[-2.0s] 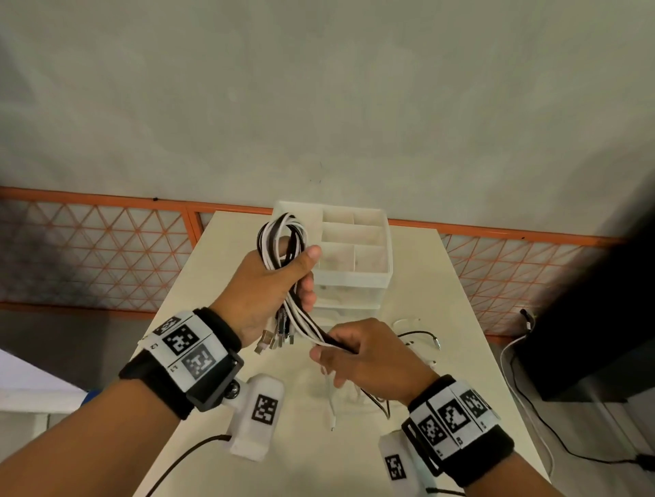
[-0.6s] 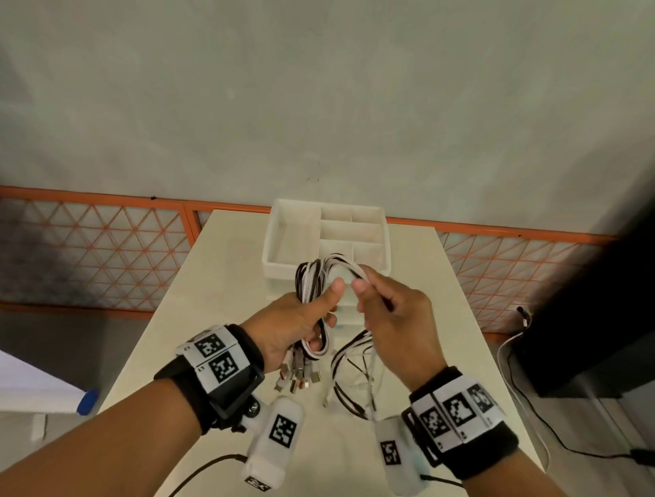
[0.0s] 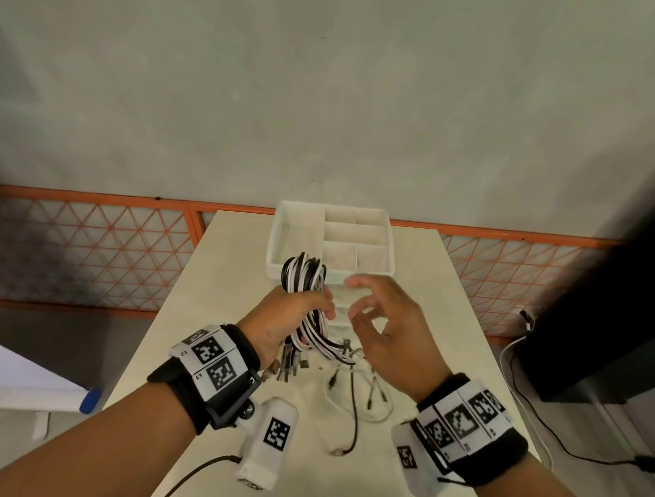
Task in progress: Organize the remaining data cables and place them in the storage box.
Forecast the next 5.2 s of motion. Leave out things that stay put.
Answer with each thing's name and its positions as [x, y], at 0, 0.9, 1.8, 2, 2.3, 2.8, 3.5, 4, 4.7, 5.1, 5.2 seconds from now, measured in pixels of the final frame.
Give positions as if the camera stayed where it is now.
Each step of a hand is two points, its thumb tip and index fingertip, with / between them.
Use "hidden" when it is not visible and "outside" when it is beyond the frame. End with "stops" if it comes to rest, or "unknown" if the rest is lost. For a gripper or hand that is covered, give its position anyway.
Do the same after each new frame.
bundle of black and white data cables: [305, 309] [326, 307] [334, 329] [347, 335] [345, 316] [325, 319] [306, 294] [293, 288] [309, 313] [298, 302] [299, 306]
left hand: [335, 306]/[336, 305] [346, 298]/[353, 301] [363, 332]/[348, 338] [371, 351]/[355, 350] [354, 324]/[361, 326] [364, 283]/[359, 311] [335, 259]/[340, 284] [320, 256]/[322, 273] [347, 298]/[338, 325] [333, 279]/[329, 304] [335, 281]/[332, 307]
right hand: [353, 312]/[340, 279] [343, 278]/[347, 234] [369, 329]/[376, 341] [373, 318]/[376, 326] [371, 308]/[382, 319] [354, 299]/[337, 298] [319, 331]/[323, 279] [340, 346]/[326, 352] [356, 296]/[352, 296] [363, 300]/[344, 307] [358, 305]/[343, 307]

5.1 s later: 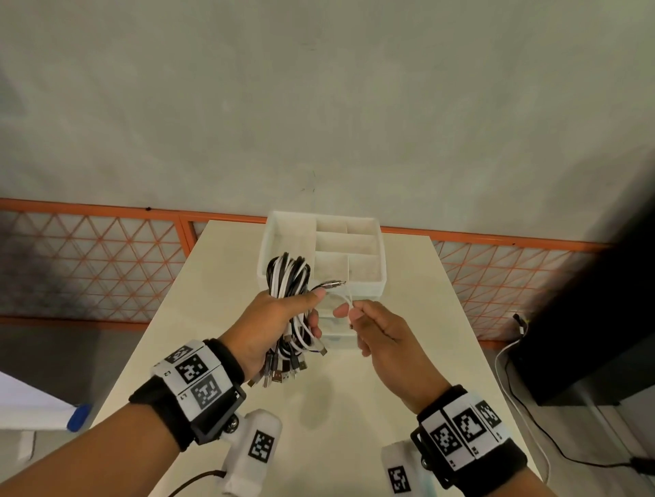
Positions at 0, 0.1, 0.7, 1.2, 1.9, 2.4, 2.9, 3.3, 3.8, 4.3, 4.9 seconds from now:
bundle of black and white data cables: [290, 316] [290, 320] [319, 337] [332, 353] [311, 351] [236, 332] [211, 333] [231, 327] [247, 318] [280, 304] [278, 302]
left hand: [325, 292]/[320, 317] [326, 294]/[323, 320] [354, 310]/[360, 322] [361, 326]/[363, 335] [344, 318]/[345, 330] [262, 302]/[279, 310] [239, 304]/[251, 316] [255, 308]/[272, 305] [267, 308]/[276, 303] [305, 315]/[306, 301] [289, 313]/[294, 301]
right hand: [355, 312]/[336, 320] [350, 317]/[335, 320] [339, 322]/[335, 327] [347, 337]/[356, 294] [337, 329]/[332, 320] [260, 328]/[252, 306] [237, 308]/[238, 300] [249, 316]/[250, 301] [287, 300]/[286, 283] [275, 347]/[278, 282] [268, 339]/[276, 272]

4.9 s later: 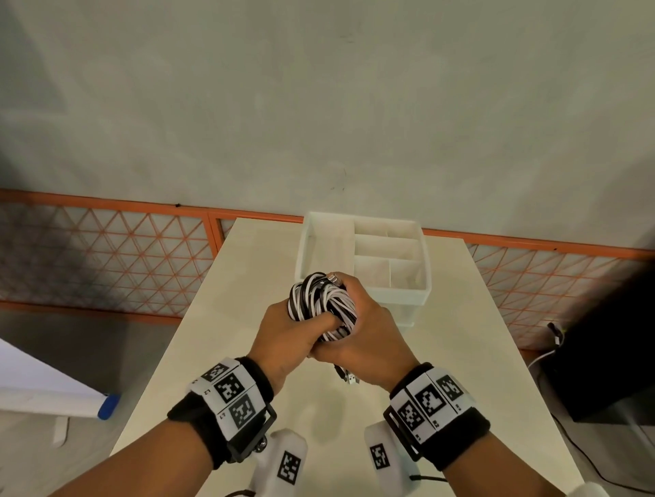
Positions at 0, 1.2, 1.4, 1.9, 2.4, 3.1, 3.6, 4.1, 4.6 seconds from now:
bundle of black and white data cables: [323, 312] [322, 326] [324, 326] [323, 321] [332, 357] [336, 339] [331, 338] [336, 359] [347, 349]
left hand: [335, 323]/[340, 310] [341, 340]/[335, 330] [338, 341]/[335, 330] [328, 331]/[325, 330] [341, 357]/[347, 348] [358, 339]/[351, 328] [341, 346]/[340, 336] [341, 362]/[342, 348] [356, 357]/[356, 336]
right hand: [314, 351]/[322, 279] [315, 361]/[324, 300] [312, 367]/[323, 301] [306, 363]/[334, 287] [330, 389]/[315, 318] [328, 377]/[331, 295] [322, 379]/[335, 305] [332, 396]/[337, 336] [337, 388]/[343, 328]

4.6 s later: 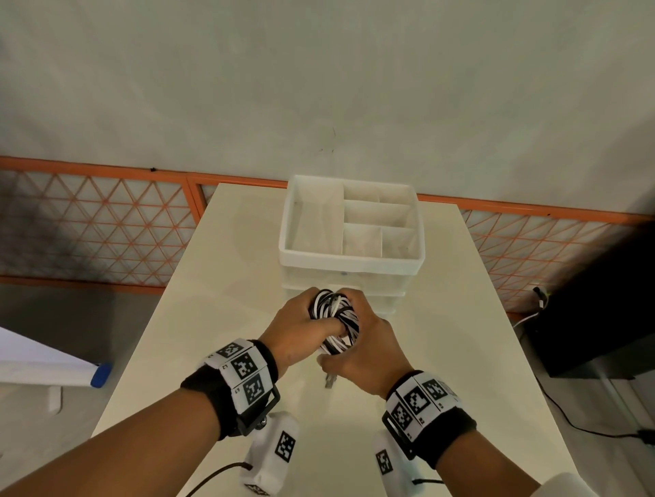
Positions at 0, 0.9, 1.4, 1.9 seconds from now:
bundle of black and white data cables: [335, 322] [378, 312] [371, 308] [349, 301]
clear plastic storage box drawer: [358, 301] [358, 301] [326, 308] [299, 337]
left hand: [343, 330]/[343, 308] [352, 296]/[352, 299] [319, 314]/[319, 297] [294, 352]/[312, 347]
right hand: [324, 361]/[330, 300] [371, 347]/[378, 289] [371, 345]/[369, 283] [352, 338]/[348, 275]

